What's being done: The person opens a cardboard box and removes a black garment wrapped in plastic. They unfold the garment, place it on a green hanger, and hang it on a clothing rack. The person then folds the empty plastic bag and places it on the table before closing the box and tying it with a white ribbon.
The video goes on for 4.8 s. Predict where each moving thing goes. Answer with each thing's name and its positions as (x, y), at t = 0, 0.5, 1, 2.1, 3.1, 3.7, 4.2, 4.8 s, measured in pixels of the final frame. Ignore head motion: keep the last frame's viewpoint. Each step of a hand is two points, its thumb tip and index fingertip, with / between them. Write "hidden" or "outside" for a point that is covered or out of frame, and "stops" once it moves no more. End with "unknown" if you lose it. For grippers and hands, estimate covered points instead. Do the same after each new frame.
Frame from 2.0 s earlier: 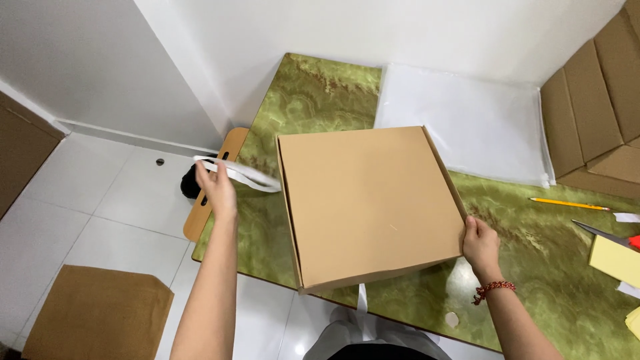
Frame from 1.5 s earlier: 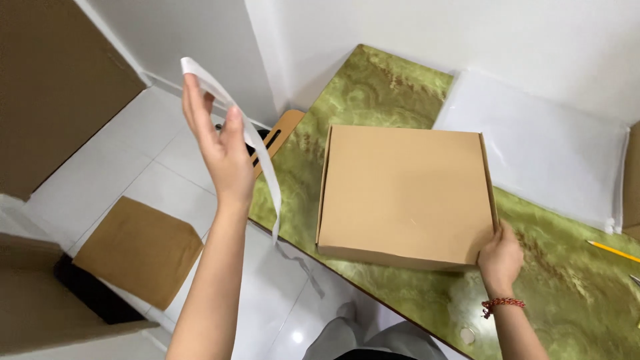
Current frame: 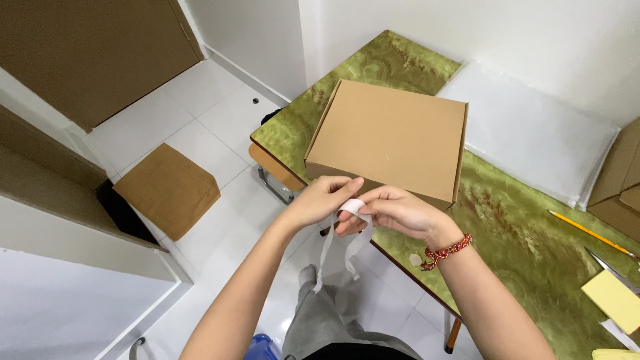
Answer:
white ribbon: (353, 208) (344, 183) (353, 173) (353, 154) (370, 148) (370, 147) (364, 160) (368, 161)
left hand: (359, 183)/(357, 203) (336, 141)/(324, 170) (329, 163)/(352, 136) (363, 201)/(364, 194) (325, 222)/(322, 224) (312, 256)/(308, 243) (346, 162)/(349, 162) (377, 193)/(389, 194)
right hand: (354, 210)/(336, 213) (371, 223)/(346, 232) (350, 173)/(334, 150) (353, 136)/(343, 119) (390, 92)/(378, 85) (397, 78)/(385, 71) (365, 115)/(351, 116) (376, 94)/(368, 87)

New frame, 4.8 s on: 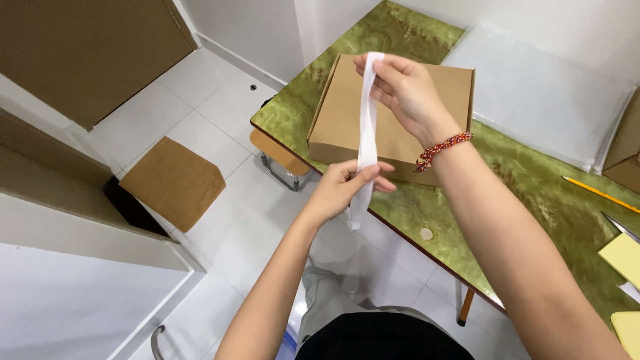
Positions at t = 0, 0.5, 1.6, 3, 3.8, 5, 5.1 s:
white ribbon: (368, 135) (347, 155) (435, 117) (615, 138) outside hidden hidden
left hand: (379, 168)/(392, 167) (368, 112)/(386, 106) (458, 69)/(474, 46) outside outside (617, 244)/(605, 248) (585, 213)/(580, 217)
right hand: (373, 63)/(365, 57) (343, 171)/(338, 173) (421, 141)/(407, 158) outside/(521, 184) outside outside outside

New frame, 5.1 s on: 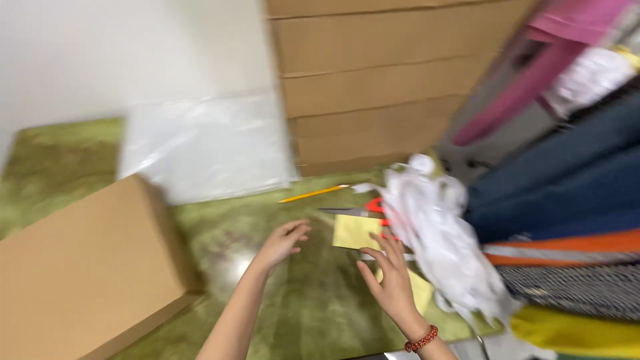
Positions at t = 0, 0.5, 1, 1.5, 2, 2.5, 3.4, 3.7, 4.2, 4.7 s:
brown cardboard box: (90, 270) (105, 268) (77, 283) (42, 293) (34, 306) (3, 314) (1, 296) (8, 297) stops
clear plastic zip bag: hidden hidden hidden hidden hidden outside outside outside (21, 313) (10, 316)
folded black garment: hidden hidden hidden hidden hidden outside outside outside outside (11, 301)
left hand: (303, 227)/(309, 223) outside outside outside outside outside outside outside outside outside
right hand: (360, 265)/(361, 253) (176, 258)/(193, 236) (151, 270)/(159, 249) (119, 247)/(130, 236) (87, 250)/(115, 253) (118, 263)/(114, 247) (132, 272)/(132, 251) (130, 267)/(116, 240) (127, 293)/(103, 258) (143, 258)/(145, 255)

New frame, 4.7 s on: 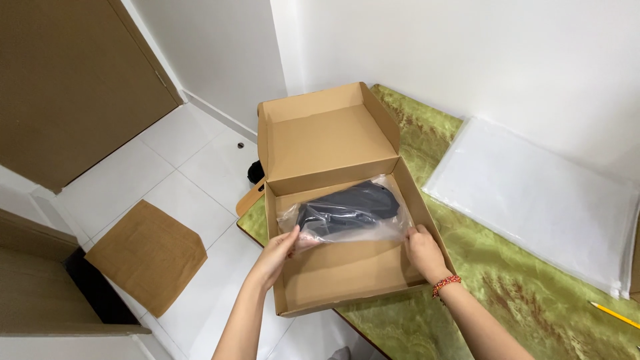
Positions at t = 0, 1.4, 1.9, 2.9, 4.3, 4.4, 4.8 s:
clear plastic zip bag: (345, 218) (356, 233) (392, 261) (415, 332) (425, 342) (414, 325) (429, 335)
folded black garment: (348, 208) (354, 220) stops
left hand: (303, 224)/(311, 234) (296, 218)/(304, 202) (308, 262)/(318, 256) outside outside outside outside/(433, 359)
right hand: (406, 239)/(408, 238) (409, 201)/(418, 197) (521, 234)/(505, 227) (548, 313)/(530, 296) (494, 359)/(509, 324) outside/(505, 322) (507, 355)/(519, 311)

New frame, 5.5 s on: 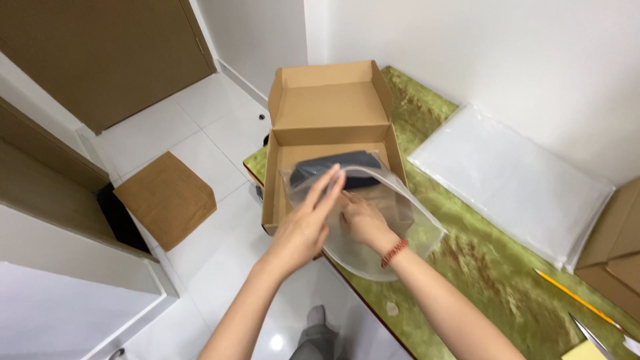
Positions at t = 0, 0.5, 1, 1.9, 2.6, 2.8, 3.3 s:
clear plastic zip bag: (360, 205) (357, 193) (347, 203) (400, 159) (322, 180) (323, 178) (335, 191)
folded black garment: (335, 170) (335, 170) (338, 172) (340, 151) (377, 212) (406, 226) (496, 243)
left hand: (319, 228)/(345, 176) (265, 191)/(282, 182) (267, 162)/(280, 154) (294, 144)/(297, 144) (231, 130)/(233, 130) (235, 140)/(235, 138) (258, 173)/(249, 164)
right hand: (342, 212)/(336, 196) (333, 189)/(329, 178) (338, 191)/(322, 165) (365, 142)/(362, 145) (394, 190)/(397, 190) (414, 207)/(418, 210) (505, 238)/(511, 237)

